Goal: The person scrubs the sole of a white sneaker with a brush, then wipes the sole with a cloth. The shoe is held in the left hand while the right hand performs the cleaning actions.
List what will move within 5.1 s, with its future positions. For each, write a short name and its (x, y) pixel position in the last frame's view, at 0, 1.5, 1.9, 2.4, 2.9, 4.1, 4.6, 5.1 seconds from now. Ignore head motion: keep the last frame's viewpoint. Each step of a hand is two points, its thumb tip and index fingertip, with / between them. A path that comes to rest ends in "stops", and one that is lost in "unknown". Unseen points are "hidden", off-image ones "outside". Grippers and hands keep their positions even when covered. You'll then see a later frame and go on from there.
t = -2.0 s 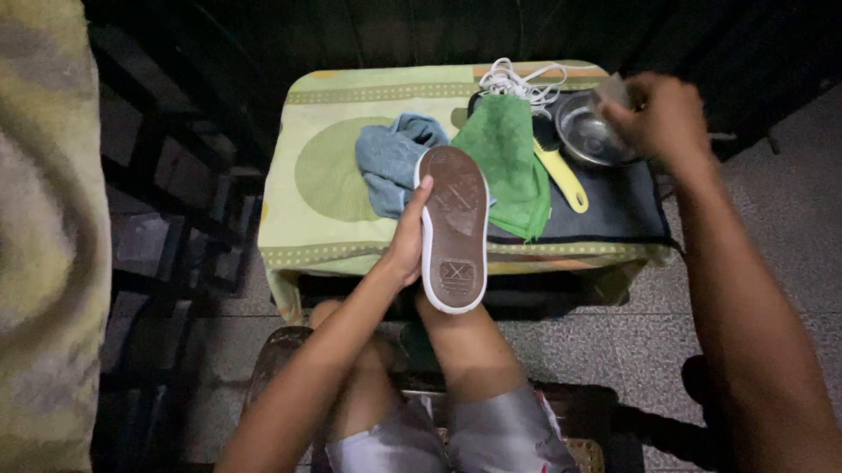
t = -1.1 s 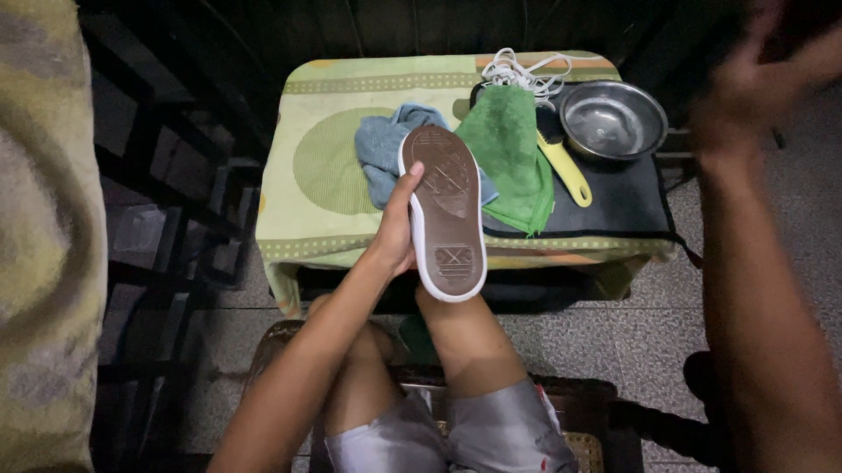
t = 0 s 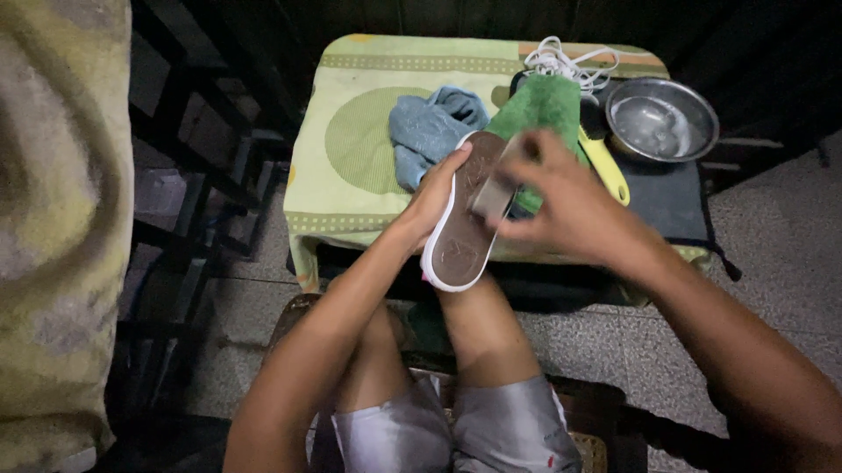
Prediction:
small wooden scrub brush: (501, 183) (496, 177) (459, 242) (466, 222) (466, 215) (483, 274) (508, 221) (490, 249)
left hand: (470, 147)/(493, 153) (471, 150)/(493, 159) (464, 142)/(486, 162) (469, 143)/(489, 167) (467, 143)/(487, 177) (465, 142)/(486, 156) (462, 140)/(484, 151) (456, 136)/(481, 157)
right hand: (488, 226)/(493, 179) (477, 225)/(477, 165) (459, 296)/(434, 240) (456, 269)/(448, 219) (458, 267)/(451, 212) (486, 327)/(476, 270) (506, 271)/(511, 208) (483, 299)/(478, 226)

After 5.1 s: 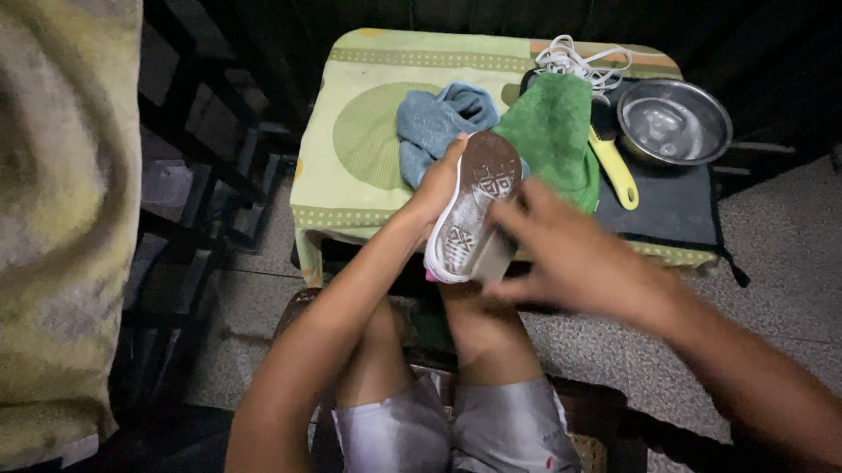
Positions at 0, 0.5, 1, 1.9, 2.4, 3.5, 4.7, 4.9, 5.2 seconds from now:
white sneaker with brown sole: (474, 208) (465, 217) (465, 220) (469, 216) (465, 219) (468, 224) stops
small wooden scrub brush: (497, 248) (505, 174) (501, 168) (496, 235) (472, 217) (501, 169) (483, 190) (514, 141) (520, 139)
left hand: (465, 135)/(489, 156) (475, 141)/(494, 162) (481, 140)/(505, 166) (492, 132)/(494, 161) (494, 132)/(504, 164) (488, 137)/(492, 166) (488, 154)/(495, 157) (500, 132)/(503, 162) (490, 141)/(493, 168)
right hand: (489, 298)/(485, 225) (493, 220)/(490, 160) (486, 217)/(483, 152) (501, 290)/(503, 208) (464, 271)/(460, 191) (490, 220)/(490, 146) (477, 245)/(460, 179) (497, 186)/(501, 119) (505, 171)/(518, 113)

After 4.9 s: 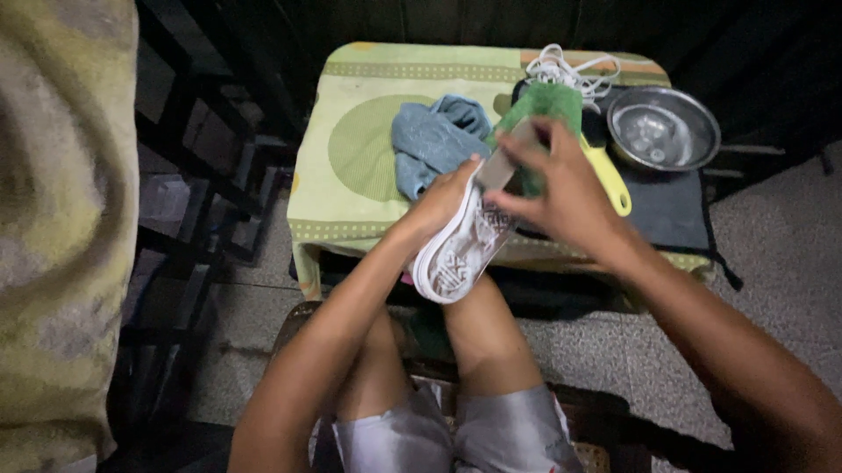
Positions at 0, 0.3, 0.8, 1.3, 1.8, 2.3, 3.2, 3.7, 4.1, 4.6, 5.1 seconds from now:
small wooden scrub brush: (507, 156) (512, 154) (510, 159) (505, 153) (523, 164) (508, 182) (503, 214) (522, 199) (514, 221) (499, 244) (501, 238)
left hand: (493, 148)/(497, 176) (483, 156)/(487, 182) (488, 163)/(491, 194) (484, 155)/(490, 178) (485, 158)/(487, 183) (489, 158)/(492, 175) (483, 160)/(486, 175) stops
right hand: (491, 200)/(494, 136) (499, 185)/(510, 129) (504, 179)/(507, 135) (497, 169)/(503, 130) (507, 194)/(525, 147) (496, 211)/(502, 158) (493, 251)/(495, 199) (506, 232)/(522, 183) (507, 267)/(512, 211) (490, 283)/(508, 219) (487, 269)/(509, 206)

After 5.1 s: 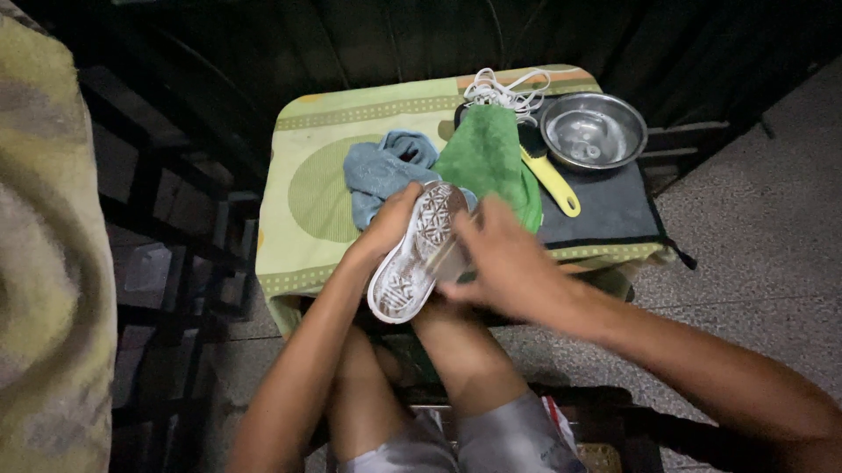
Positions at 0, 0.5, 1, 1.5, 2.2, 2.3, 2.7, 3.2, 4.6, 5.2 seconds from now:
small wooden scrub brush: (453, 258) (469, 243) (477, 227) (475, 188) (462, 202) (473, 175) (467, 205) (468, 232) (466, 199) (448, 230)
right hand: (445, 290)/(455, 226) (474, 282)/(466, 222) (480, 267)/(470, 214) (472, 220)/(468, 169) (453, 235)/(443, 180) (461, 203)/(467, 155) (458, 234)/(446, 185) (462, 276)/(466, 217) (457, 233)/(467, 172) (446, 271)/(441, 213)

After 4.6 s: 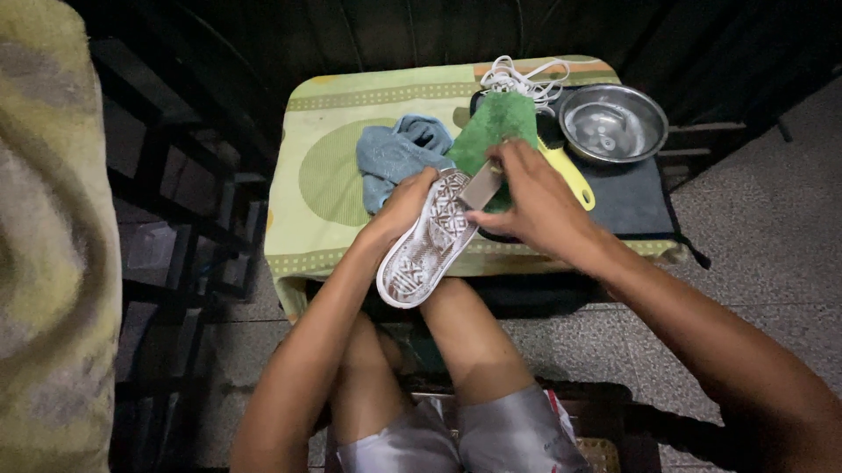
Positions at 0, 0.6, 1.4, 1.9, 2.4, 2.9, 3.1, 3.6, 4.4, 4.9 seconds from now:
small wooden scrub brush: (483, 185) (463, 216) (458, 206) (449, 267) (400, 305) (389, 279) (403, 246) (405, 270) (430, 282) (457, 259)
left hand: (437, 173)/(450, 188) (438, 172)/(452, 185) (441, 170)/(452, 182) (442, 167)/(447, 179) (442, 172)/(450, 185) (447, 169)/(456, 186) (439, 174)/(452, 184) (443, 171)/(450, 185) (446, 166)/(452, 180) (450, 165)/(453, 169)
right hand: (472, 220)/(485, 158) (459, 258)/(457, 199) (447, 246)/(450, 188) (437, 311)/(441, 242) (408, 357)/(378, 303) (390, 328)/(369, 284) (396, 291)/(382, 246) (400, 322)/(383, 270) (430, 320)/(415, 261) (453, 302)/(456, 232)

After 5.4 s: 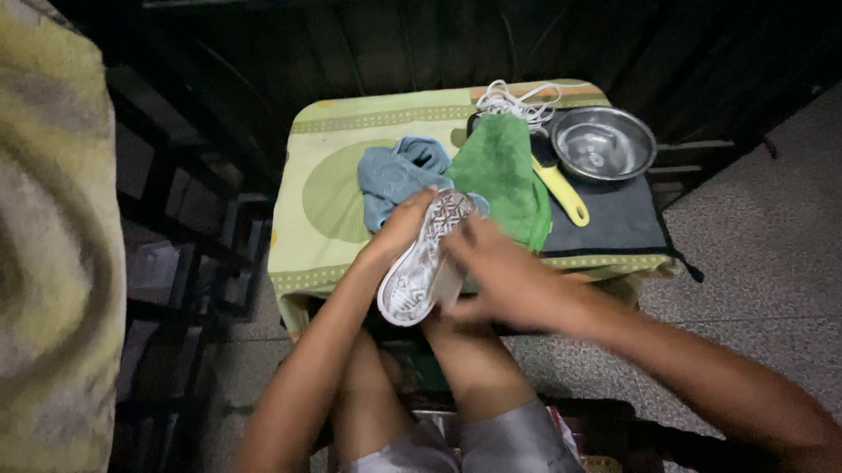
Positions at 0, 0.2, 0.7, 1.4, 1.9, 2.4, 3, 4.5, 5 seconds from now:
small wooden scrub brush: (451, 272) (474, 220) (458, 212) (426, 248) (441, 216) (463, 175) (454, 196) (483, 187) (494, 216)
right hand: (442, 312)/(437, 242) (471, 263)/(474, 198) (452, 253)/(447, 197) (423, 292)/(414, 247) (437, 222)/(432, 177) (451, 209)/(450, 170) (442, 226)/(438, 183) (474, 211)/(478, 169) (491, 247)/(487, 198)

